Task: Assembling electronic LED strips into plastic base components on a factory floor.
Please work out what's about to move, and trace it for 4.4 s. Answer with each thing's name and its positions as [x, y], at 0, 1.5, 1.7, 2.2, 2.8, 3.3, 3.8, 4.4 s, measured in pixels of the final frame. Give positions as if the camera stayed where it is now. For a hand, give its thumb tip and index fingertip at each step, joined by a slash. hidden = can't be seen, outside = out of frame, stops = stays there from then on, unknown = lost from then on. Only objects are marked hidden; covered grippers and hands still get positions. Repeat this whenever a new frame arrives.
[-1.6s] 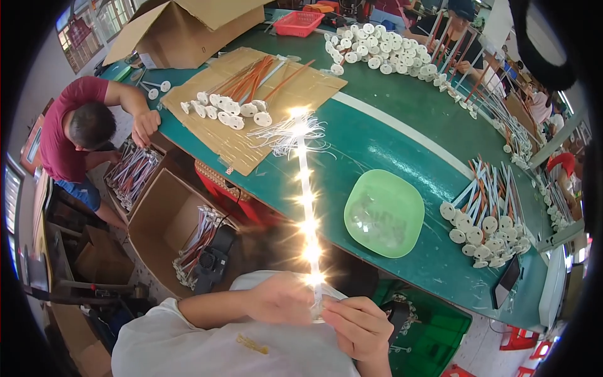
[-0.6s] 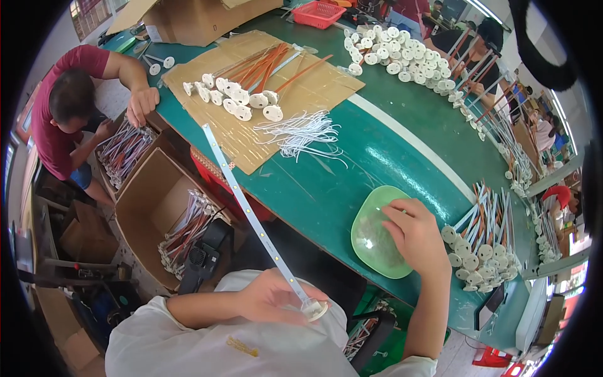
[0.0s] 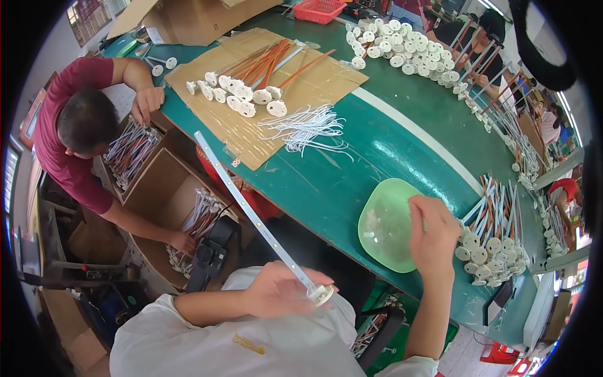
white LED strip with round plastic base: [257, 222] [249, 271] [248, 271] [255, 262] [254, 265] [258, 264] [252, 253] [232, 36]
light green plastic bowl: [390, 225] [390, 225] [390, 225] [390, 225] [390, 225] [390, 225] [390, 225] [412, 235]
left hand: [311, 312]/[330, 284] [310, 331]/[328, 292] [309, 334]/[328, 296] [306, 338]/[332, 304] [310, 327]/[330, 293] [309, 332]/[331, 297] [316, 324]/[336, 289] [232, 83]/[220, 84]
right hand: [410, 209]/[410, 203] [322, 313]/[329, 311] [322, 317]/[330, 313] [319, 323]/[326, 320] [328, 316]/[333, 315] [325, 320]/[331, 319] [331, 312]/[335, 309] [434, 252]/[439, 250]

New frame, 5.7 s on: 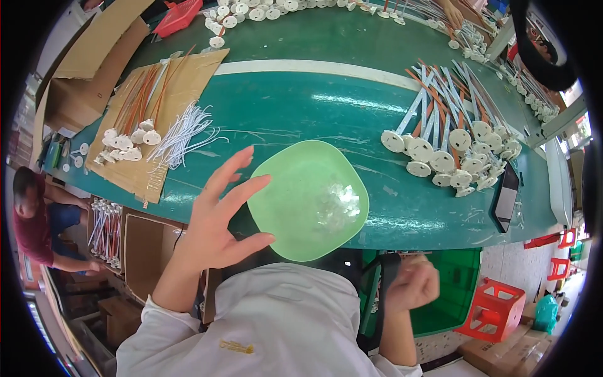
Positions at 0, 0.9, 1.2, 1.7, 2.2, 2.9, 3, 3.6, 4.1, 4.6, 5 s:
light green plastic bowl: [308, 200] [310, 187] [314, 187] [311, 189] [310, 188] [310, 171] [309, 167] [310, 182] stops
left hand: [269, 233]/[264, 179] [282, 238]/[272, 207] [284, 237]/[271, 208] [283, 233]/[271, 208] [282, 233]/[270, 207] [276, 233]/[270, 203] [276, 233]/[269, 203] [281, 238]/[271, 207] [279, 234]/[269, 203] [277, 233]/[265, 200] [266, 230]/[259, 197]
right hand: [423, 264]/[408, 274] [317, 270]/[324, 263] [323, 254]/[335, 264] [368, 241]/[369, 260] [372, 261]/[380, 290] [267, 201]/[283, 183] [269, 209]/[285, 187] [361, 251]/[382, 210] [368, 254]/[370, 247] [380, 253]/[382, 253] [382, 258]/[384, 253]

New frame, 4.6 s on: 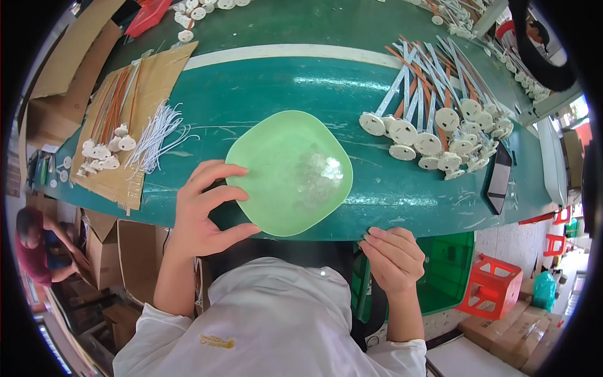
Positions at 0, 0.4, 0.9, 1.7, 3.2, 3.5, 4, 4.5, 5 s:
light green plastic bowl: [289, 173] [289, 172] [275, 176] [287, 170] stops
left hand: [257, 229]/[241, 197] [245, 227]/[235, 194] [240, 217]/[233, 189] [260, 228]/[246, 200] [316, 277]/[316, 273] [297, 298]/[277, 296] [291, 178]/[285, 165] [179, 172]/[175, 164] [184, 175]/[176, 171]
right hand: [367, 243]/[368, 243] [368, 248]/[370, 243] [346, 179]/[353, 175] [330, 233]/[330, 224] [341, 228]/[341, 224] [353, 266]/[356, 269] [310, 153]/[302, 145] [307, 244]/[307, 239] [276, 219]/[274, 202]

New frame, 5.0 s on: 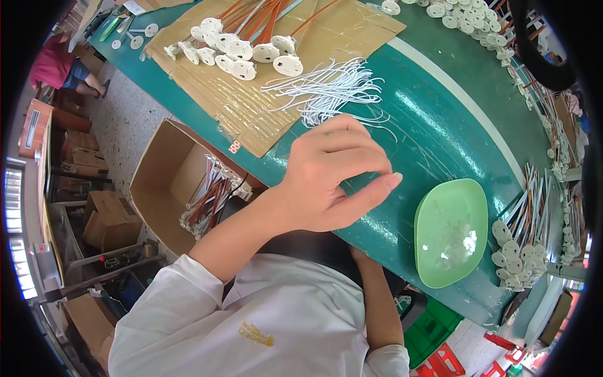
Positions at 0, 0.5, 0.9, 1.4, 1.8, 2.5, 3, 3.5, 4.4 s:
dark green plastic crate: [424, 330] [424, 330] [424, 330] [424, 330] [424, 330] [412, 332] [409, 328] [412, 331] [423, 325]
left hand: [384, 178]/[385, 170] [387, 176]/[384, 171] [406, 190]/[390, 185] [402, 190]/[385, 184] [384, 205]/[391, 191] [332, 168]/[336, 145] [321, 150]/[323, 129] [328, 162]/[329, 143] [340, 182]/[344, 168]
right hand: [347, 226]/[355, 209] [352, 231]/[356, 219] [354, 236]/[351, 228] [473, 267]/[477, 261] [486, 283]/[492, 280] [379, 299]/[389, 300] [370, 302]/[385, 297] [375, 306]/[381, 304] [421, 331]/[420, 332]

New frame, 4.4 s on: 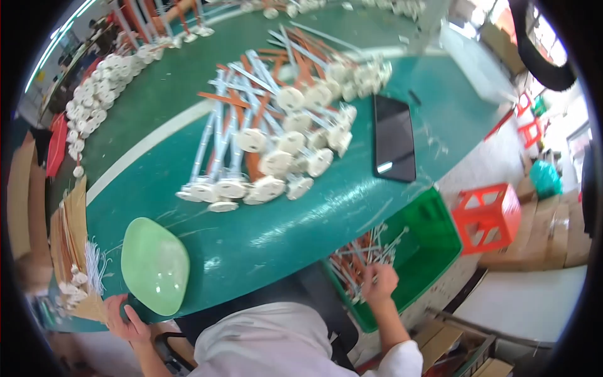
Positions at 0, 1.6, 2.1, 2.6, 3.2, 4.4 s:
white LED strip with round plastic base: hidden hidden hidden hidden [194, 158] [75, 178]
left hand: [121, 305]/[119, 296] [102, 264]/[98, 265] [107, 176]/[111, 185] [113, 180]/[114, 187] [117, 184]/[118, 191] [103, 230]/[118, 207]

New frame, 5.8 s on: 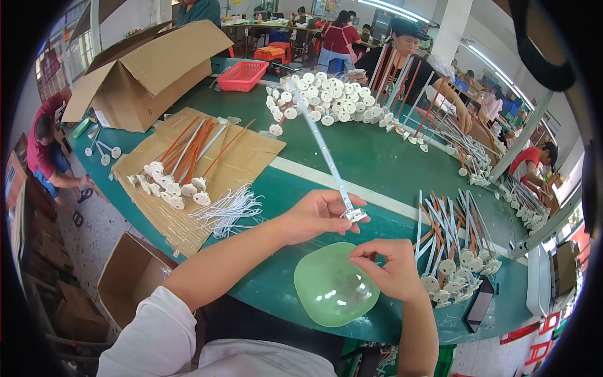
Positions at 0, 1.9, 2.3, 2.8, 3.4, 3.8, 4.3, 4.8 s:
white LED strip with round plastic base: [325, 153] [208, 266] [192, 316] [188, 315] [191, 315] [198, 321] stops
left hand: [349, 227]/[363, 205] [307, 319]/[309, 284] outside/[296, 352] [272, 376]/[272, 343] [255, 360]/[258, 328] [260, 364]/[262, 331] [254, 358]/[256, 325] [263, 368]/[268, 336]
right hand: [357, 260]/[355, 255] [345, 293]/[355, 282] [294, 356]/[307, 337] [268, 355]/[279, 344] [267, 356]/[274, 335] [271, 355]/[277, 350] [279, 349]/[279, 350] [280, 354]/[278, 353]

